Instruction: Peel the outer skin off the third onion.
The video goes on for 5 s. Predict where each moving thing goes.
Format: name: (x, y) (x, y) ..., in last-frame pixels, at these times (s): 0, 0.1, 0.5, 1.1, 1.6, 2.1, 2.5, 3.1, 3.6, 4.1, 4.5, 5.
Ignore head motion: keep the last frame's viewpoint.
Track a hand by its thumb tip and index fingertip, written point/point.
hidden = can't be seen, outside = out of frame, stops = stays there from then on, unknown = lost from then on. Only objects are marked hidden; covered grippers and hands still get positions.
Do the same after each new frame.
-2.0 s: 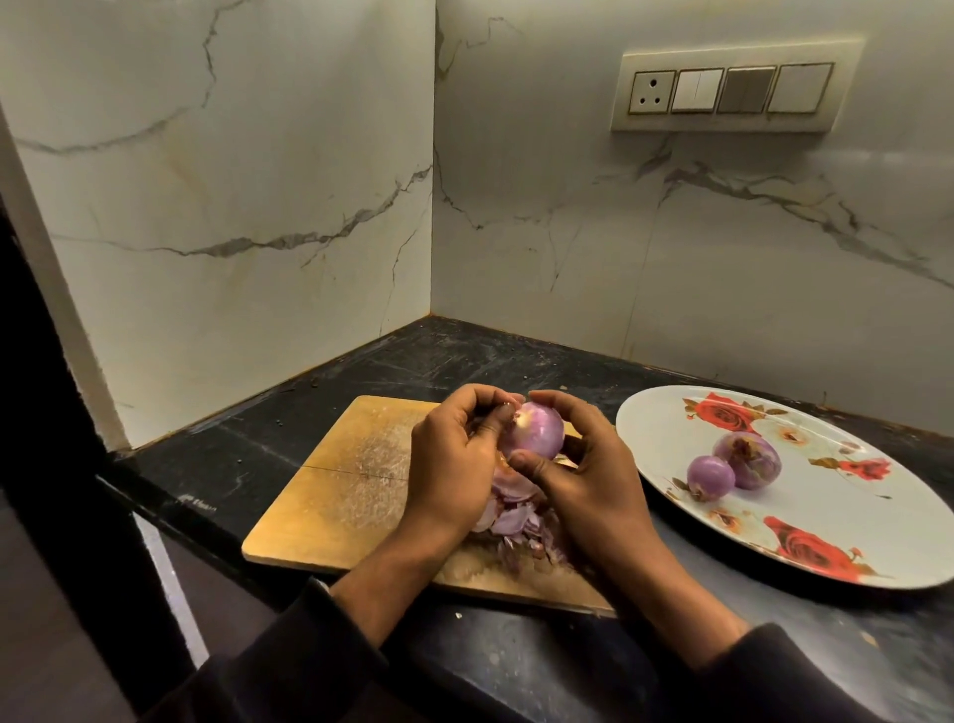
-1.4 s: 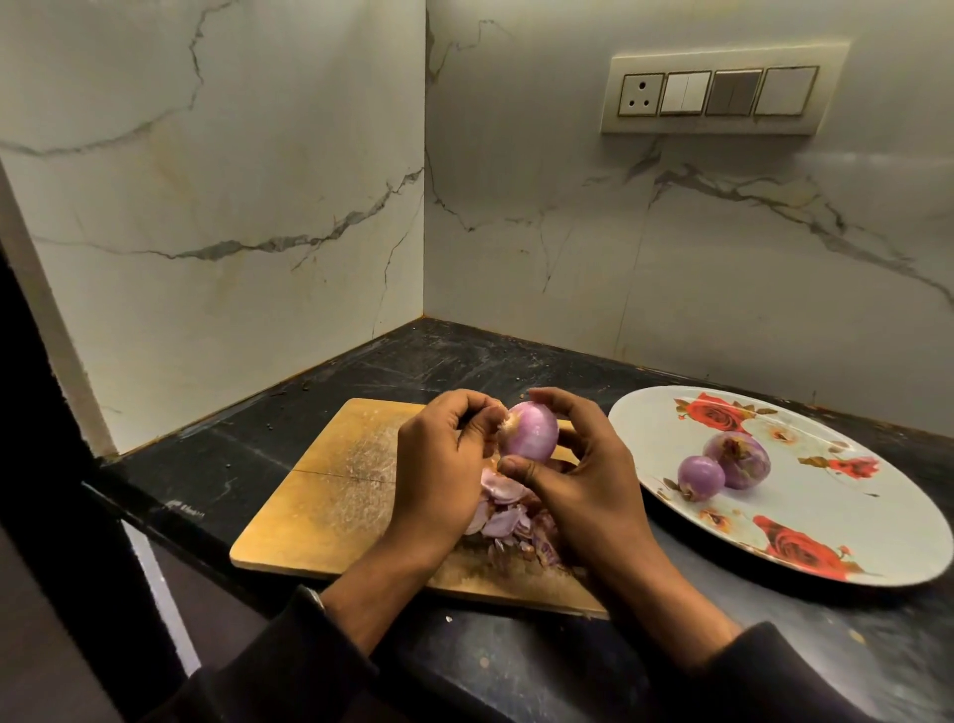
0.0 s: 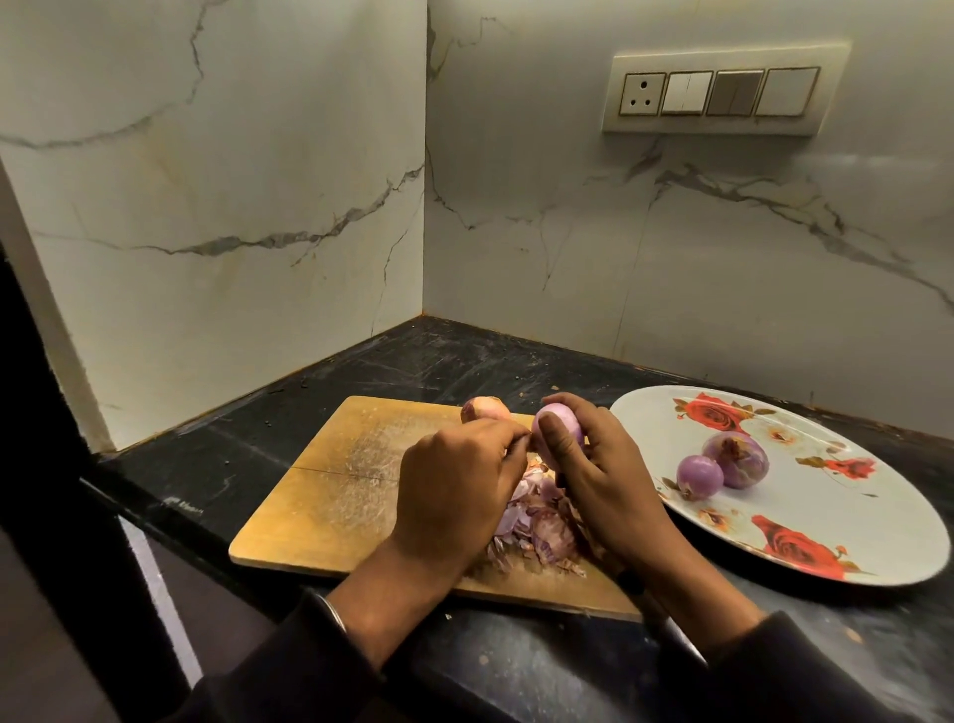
pale purple onion: (556, 426) (554, 427) (547, 423) (546, 422) (541, 422) (536, 421) (536, 423) (545, 432) (536, 421) (569, 411) (566, 415) (564, 419)
left hand: (532, 437)/(531, 425) (528, 436)/(528, 427) (513, 419)/(517, 421) (502, 406)/(517, 414) (505, 416)/(510, 413) (499, 410)/(517, 411) (499, 414)/(518, 420) (521, 410)/(515, 437) (501, 397)/(510, 427) (493, 399)/(499, 444) (525, 416)/(520, 448) (524, 431)/(527, 397)
right hand: (546, 415)/(536, 406) (545, 419)/(532, 409) (530, 428)/(533, 392) (544, 423)/(535, 389) (526, 435)/(527, 387) (551, 419)/(524, 387) (565, 410)/(530, 388) (521, 444)/(528, 401) (519, 442)/(533, 396) (572, 420)/(569, 376) (579, 403)/(565, 374) (575, 405)/(562, 375)

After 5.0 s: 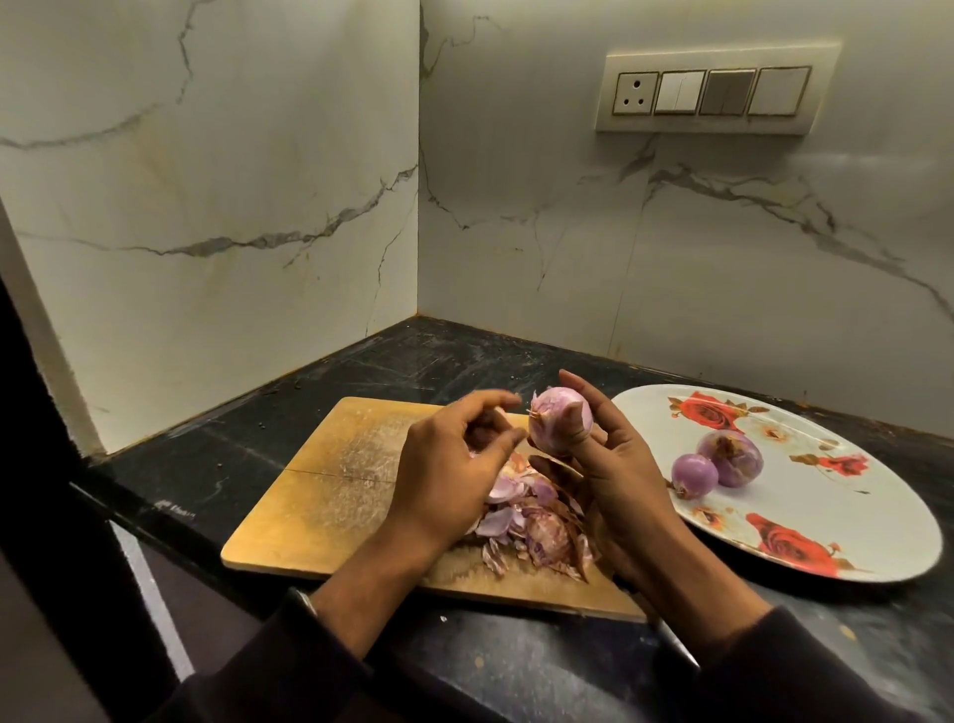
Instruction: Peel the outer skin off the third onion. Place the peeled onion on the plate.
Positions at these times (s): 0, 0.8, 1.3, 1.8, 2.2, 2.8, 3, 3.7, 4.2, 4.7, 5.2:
pale purple onion: (559, 419) (541, 429) (537, 426) (515, 424) (521, 434) (524, 432) (518, 431) (528, 447) (509, 428) (545, 418) (642, 392)
left hand: (519, 431)/(522, 398) (503, 419)/(510, 400) (541, 450)/(534, 387) (544, 453)/(512, 384) (547, 464)/(521, 391) (530, 435)/(521, 397) (522, 421)/(522, 398) (517, 423)/(533, 400) (491, 403)/(510, 390) (549, 419)/(551, 386) (652, 408)/(646, 365)
right hand: (570, 405)/(557, 375) (550, 416)/(533, 388) (567, 403)/(539, 403) (542, 427)/(540, 402) (546, 441)/(540, 435) (558, 425)/(557, 420) (543, 415)/(538, 407) (591, 412)/(581, 431) (548, 427)/(555, 451) (552, 437)/(556, 382) (653, 397)/(662, 367)

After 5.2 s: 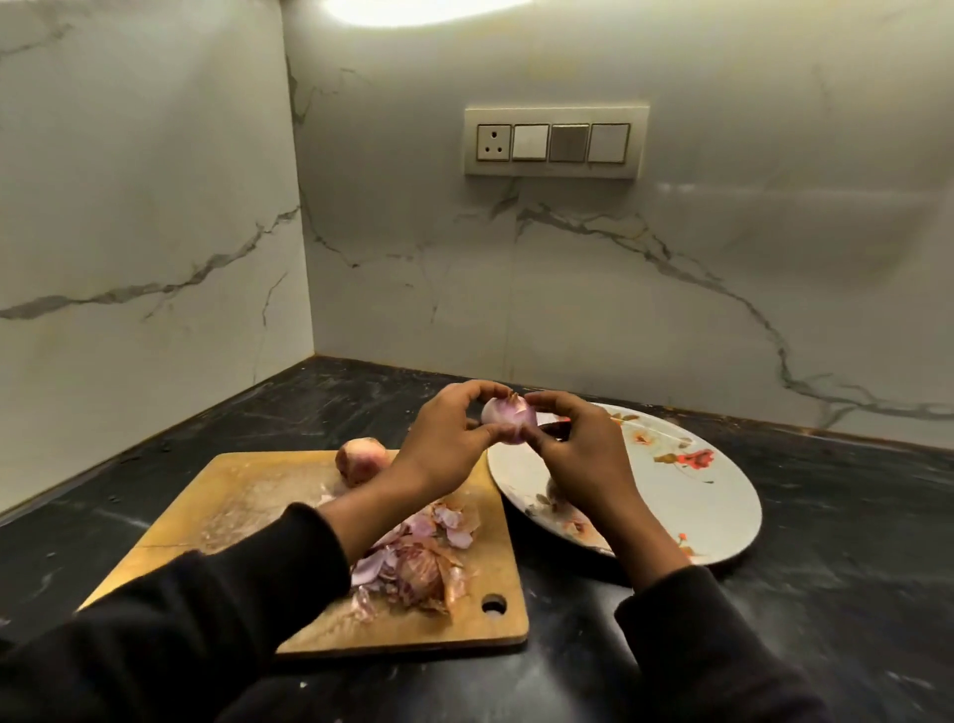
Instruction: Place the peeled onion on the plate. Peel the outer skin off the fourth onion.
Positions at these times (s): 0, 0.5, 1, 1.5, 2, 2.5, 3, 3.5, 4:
pale purple onion: (508, 417) (537, 439) (536, 450) stops
reddish-brown onion: (362, 462) (362, 462) (362, 462) (365, 460) (367, 457) (407, 455) (405, 460) (403, 473) (386, 467)
left hand: (518, 431)/(511, 392) (550, 443)/(535, 418) (544, 450)/(541, 423) (441, 427)/(441, 400) (363, 479)/(363, 429) (394, 475)/(407, 420) (397, 473)/(416, 435) (403, 476)/(419, 443) (418, 498)/(414, 452)
right hand: (519, 421)/(527, 391) (559, 436)/(549, 408) (553, 433)/(557, 415) (439, 442)/(429, 428) (362, 470)/(357, 420) (425, 434)/(413, 429) (410, 457)/(407, 436) (430, 455)/(421, 467) (399, 441)/(406, 479)

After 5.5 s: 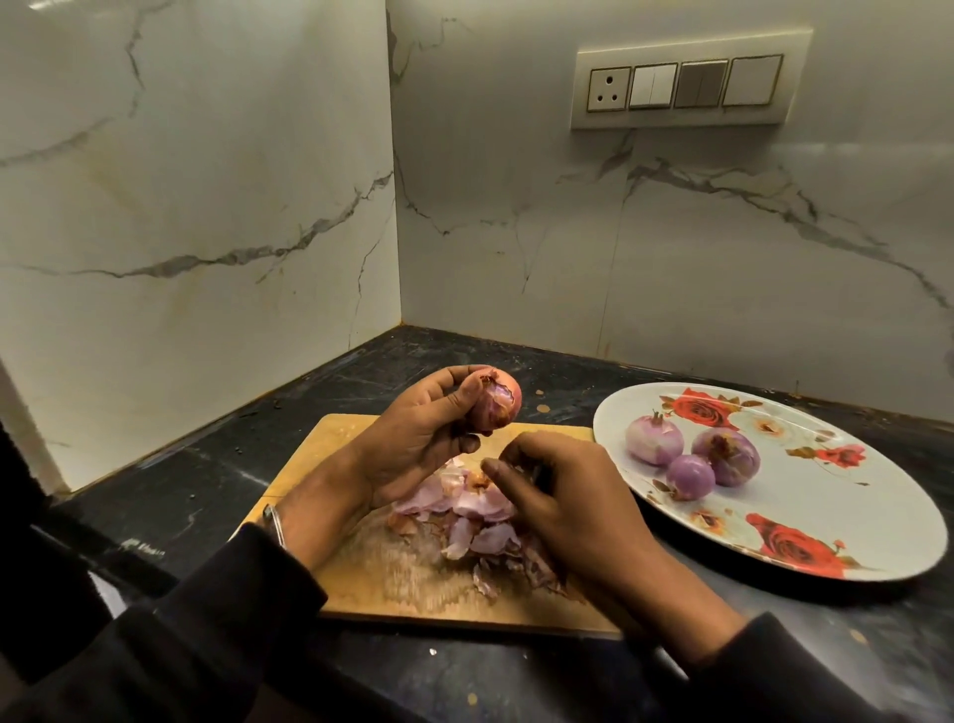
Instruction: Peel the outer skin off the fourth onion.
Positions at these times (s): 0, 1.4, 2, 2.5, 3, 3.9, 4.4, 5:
reddish-brown onion: (490, 400) (507, 423) (513, 433) (514, 433) (495, 451) (493, 445) (502, 445) (494, 440)
left hand: (477, 383)/(498, 375) (501, 415)/(517, 398) (509, 422)/(521, 407) (505, 415)/(521, 399) (497, 438)/(499, 417) (488, 426)/(496, 410) (491, 434)/(504, 406) (474, 424)/(495, 400)
right hand: (484, 463)/(488, 469) (534, 411)/(531, 401) (542, 415)/(528, 407) (561, 423)/(537, 405) (521, 436)/(508, 412) (516, 440)/(511, 433) (542, 418)/(538, 430) (511, 425)/(520, 400)

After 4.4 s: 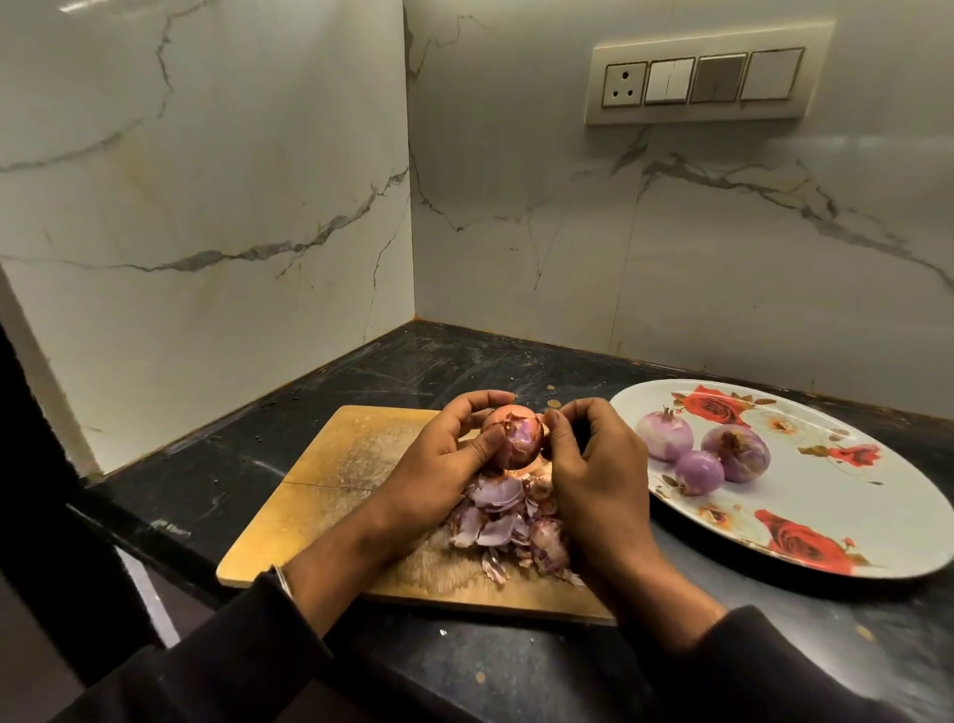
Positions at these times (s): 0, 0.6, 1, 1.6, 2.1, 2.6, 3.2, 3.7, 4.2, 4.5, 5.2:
left hand: (502, 426)/(515, 399) (486, 416)/(506, 394) (509, 427)/(517, 408) (515, 443)/(510, 389) (503, 438)/(508, 396) (508, 450)/(513, 414) (492, 435)/(515, 398) (504, 429)/(518, 410) (496, 435)/(504, 407) (487, 425)/(501, 410) (451, 418)/(471, 403)
right hand: (552, 412)/(548, 423) (522, 418)/(531, 394) (529, 426)/(521, 417) (570, 428)/(542, 416) (522, 429)/(518, 405) (533, 428)/(525, 419) (560, 441)/(542, 439) (526, 421)/(516, 418) (512, 438)/(523, 409) (508, 436)/(516, 421) (490, 456)/(514, 408)

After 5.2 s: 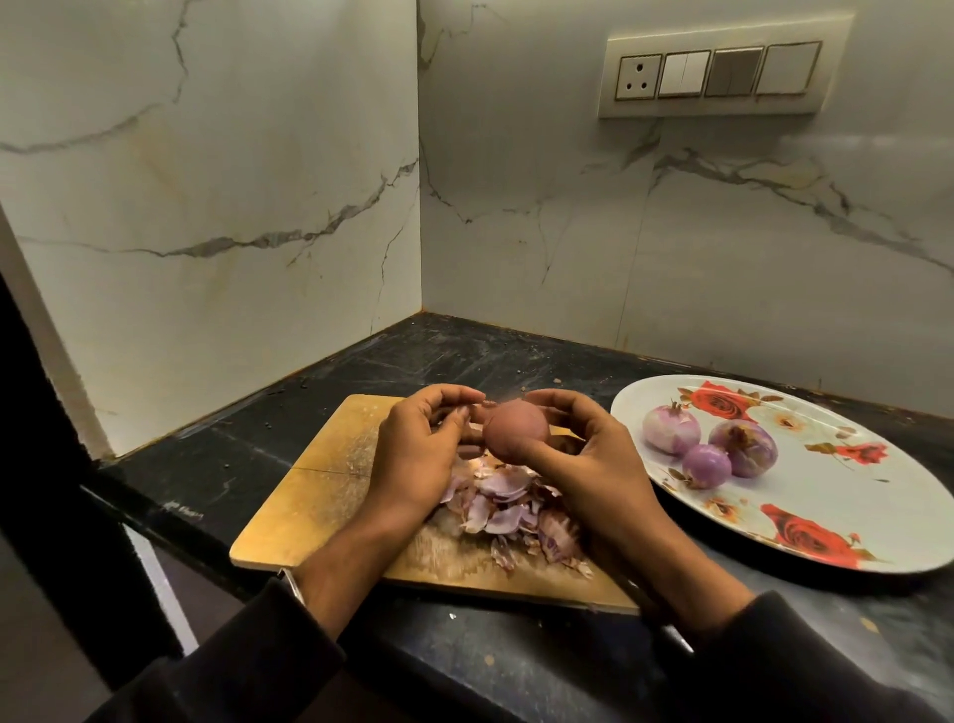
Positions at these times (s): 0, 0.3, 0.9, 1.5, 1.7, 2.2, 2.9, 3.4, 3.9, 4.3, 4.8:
reddish-brown onion: (516, 429) (518, 428) (512, 432) (522, 428) (526, 425) (529, 419) (523, 416) (521, 426) (525, 417) (536, 415) (546, 411)
left hand: (460, 408)/(480, 393) (501, 404)/(511, 388) (481, 413)/(492, 402) (479, 416)/(508, 402) (513, 422)/(517, 403) (494, 430)/(502, 414) (515, 434)/(510, 389) (516, 437)/(499, 416) (499, 419)/(493, 411) (531, 444)/(516, 425) (540, 450)/(522, 433)
right hand: (500, 444)/(524, 398) (518, 438)/(526, 399) (527, 441)/(521, 396) (527, 429)/(520, 395) (529, 427)/(527, 394) (546, 412)/(527, 394) (527, 421)/(525, 391) (537, 417)/(522, 399) (552, 403)/(522, 392) (569, 381)/(531, 405) (546, 404)/(541, 380)

